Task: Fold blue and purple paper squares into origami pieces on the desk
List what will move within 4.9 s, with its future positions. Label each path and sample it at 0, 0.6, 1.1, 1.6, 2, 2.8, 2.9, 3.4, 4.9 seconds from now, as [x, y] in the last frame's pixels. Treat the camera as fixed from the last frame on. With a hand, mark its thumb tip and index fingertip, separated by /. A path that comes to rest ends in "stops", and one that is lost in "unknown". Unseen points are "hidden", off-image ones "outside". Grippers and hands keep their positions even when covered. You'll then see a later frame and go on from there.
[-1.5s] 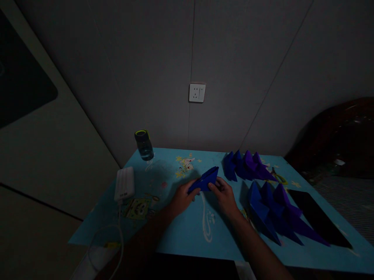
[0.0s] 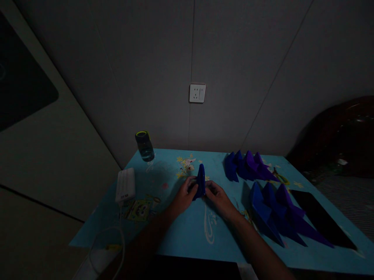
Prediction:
dark blue origami paper (boat / sheet): [200, 183] [202, 183] [202, 183] [202, 183] [203, 184] [201, 189] [201, 190] [203, 197] [213, 186]
left hand: [198, 184]/[198, 178] [198, 186]/[199, 179] [198, 186]/[199, 179] [198, 186]/[199, 179] [198, 186]/[198, 178] [199, 189]/[196, 191] [200, 190]/[197, 193] [203, 195]/[201, 190] [201, 196]/[205, 190]
right hand: [204, 189]/[202, 188] [203, 190]/[205, 189] [204, 191]/[203, 185] [204, 191]/[204, 185] [205, 190]/[206, 185] [204, 190]/[202, 192] [204, 190]/[204, 197] [204, 189]/[207, 198] [223, 178]/[220, 175]

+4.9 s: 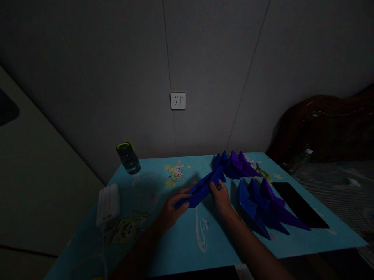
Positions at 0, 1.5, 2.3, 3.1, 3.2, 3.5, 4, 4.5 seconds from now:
dark blue origami paper (boat / sheet): [200, 191] [197, 198] [190, 192] [192, 193] [192, 196] [194, 198] [195, 200] [192, 210]
left hand: [189, 203]/[193, 197] [198, 208]/[200, 212] [189, 193]/[189, 192] [192, 195]/[194, 209] [193, 198]/[195, 206] [193, 202]/[199, 206] [194, 204]/[199, 208] [196, 205]/[197, 214]
right hand: [209, 181]/[207, 179] [201, 188]/[199, 195] [198, 186]/[195, 193] [195, 190]/[196, 196] [198, 187]/[196, 190] [203, 183]/[200, 186] [197, 189]/[198, 190] [201, 187]/[198, 192]

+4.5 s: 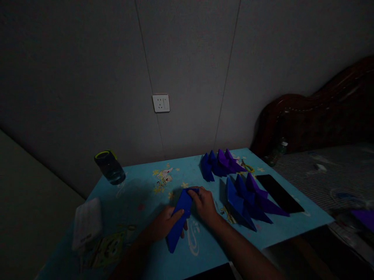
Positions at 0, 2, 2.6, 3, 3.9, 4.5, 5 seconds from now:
dark blue origami paper (boat / sheet): [181, 215] [172, 203] [164, 196] [190, 200] [221, 206] [217, 204] [217, 204]
left hand: [185, 210]/[187, 218] [179, 200]/[178, 192] [168, 192]/[168, 187] [165, 194]/[171, 188] [177, 199]/[183, 206] [176, 206]/[175, 218] [187, 222]/[179, 228]
right hand: [189, 190]/[186, 195] [181, 203]/[177, 204] [169, 232]/[170, 215] [202, 230]/[196, 223] [231, 236]/[233, 220] [185, 225]/[182, 230] unknown

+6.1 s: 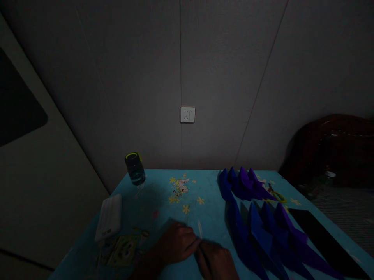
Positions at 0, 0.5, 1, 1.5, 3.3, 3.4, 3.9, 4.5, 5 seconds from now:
dark blue origami paper (boat / sheet): [238, 234] [238, 234] [238, 234] [238, 234] [178, 213] [178, 215] [184, 218] [193, 217] [187, 219]
left hand: [199, 240]/[191, 246] [199, 240]/[191, 246] [198, 240]/[191, 247] [198, 240]/[191, 247] [176, 204]/[175, 194] [177, 206]/[176, 195] [182, 212]/[179, 196] [189, 214]/[188, 198] [179, 204]/[181, 198]
right hand: [200, 249]/[198, 258] [201, 249]/[198, 258] [200, 248]/[198, 258] [201, 248]/[199, 257] [188, 217]/[185, 210] [189, 212]/[187, 201] [196, 210]/[193, 210] [196, 216]/[196, 210] [199, 212]/[195, 209]

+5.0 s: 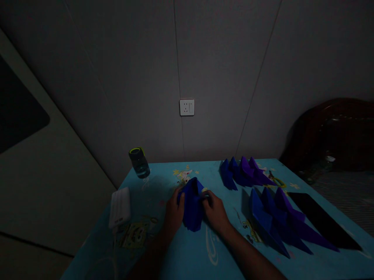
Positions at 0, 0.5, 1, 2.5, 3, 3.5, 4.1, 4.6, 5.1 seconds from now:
dark blue origami paper (boat / sheet): [192, 205] [193, 201] [192, 202] [199, 205] [198, 195] [194, 192] [176, 197] [186, 211] [199, 225]
right hand: [203, 199]/[199, 196] [203, 194]/[199, 190] [203, 194]/[198, 191] [209, 188]/[210, 198] [214, 185]/[210, 192] [222, 180]/[217, 181] [209, 196]/[207, 193] [217, 187]/[219, 176] [208, 276]/[199, 252]

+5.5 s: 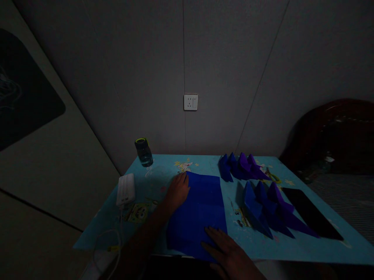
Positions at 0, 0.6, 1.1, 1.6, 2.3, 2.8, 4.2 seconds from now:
dark blue origami paper (boat / sheet): [199, 212] [204, 215] [198, 202] [193, 192] stops
dark blue origami boat: [225, 169] [225, 169] [225, 169] [225, 169] [225, 165] [209, 165] [205, 183]
left hand: [189, 187]/[190, 177] [193, 189]/[193, 181] [184, 234]/[189, 218] [165, 224]/[175, 220] [199, 189]/[204, 185] [196, 184]/[196, 174] [201, 194]/[200, 176]
right hand: [215, 265]/[200, 245] [243, 267]/[231, 254] [237, 242]/[222, 235] [223, 224]/[215, 221] [218, 179]/[219, 173] [214, 181]/[208, 175] [205, 186]/[206, 181]

